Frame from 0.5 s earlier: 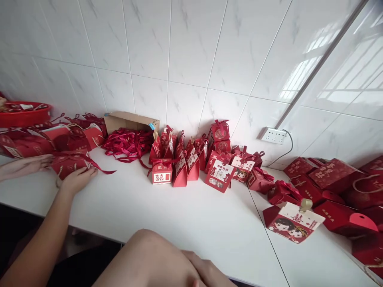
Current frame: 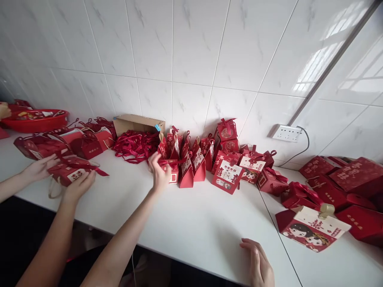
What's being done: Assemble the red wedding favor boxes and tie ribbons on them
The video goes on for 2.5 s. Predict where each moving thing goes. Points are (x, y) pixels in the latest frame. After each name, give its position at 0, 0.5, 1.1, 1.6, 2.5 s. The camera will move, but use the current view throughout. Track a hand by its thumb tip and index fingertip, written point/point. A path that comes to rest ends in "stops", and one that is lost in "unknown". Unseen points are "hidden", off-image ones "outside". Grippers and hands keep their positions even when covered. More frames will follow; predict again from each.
red favor box with ribbon bow: (170, 172) (195, 193) (230, 221) (232, 219) (237, 221)
right hand: (254, 249)/(241, 248) (245, 247)/(236, 251) (273, 241)/(256, 235) (249, 224)/(256, 247) (282, 174)/(265, 180)

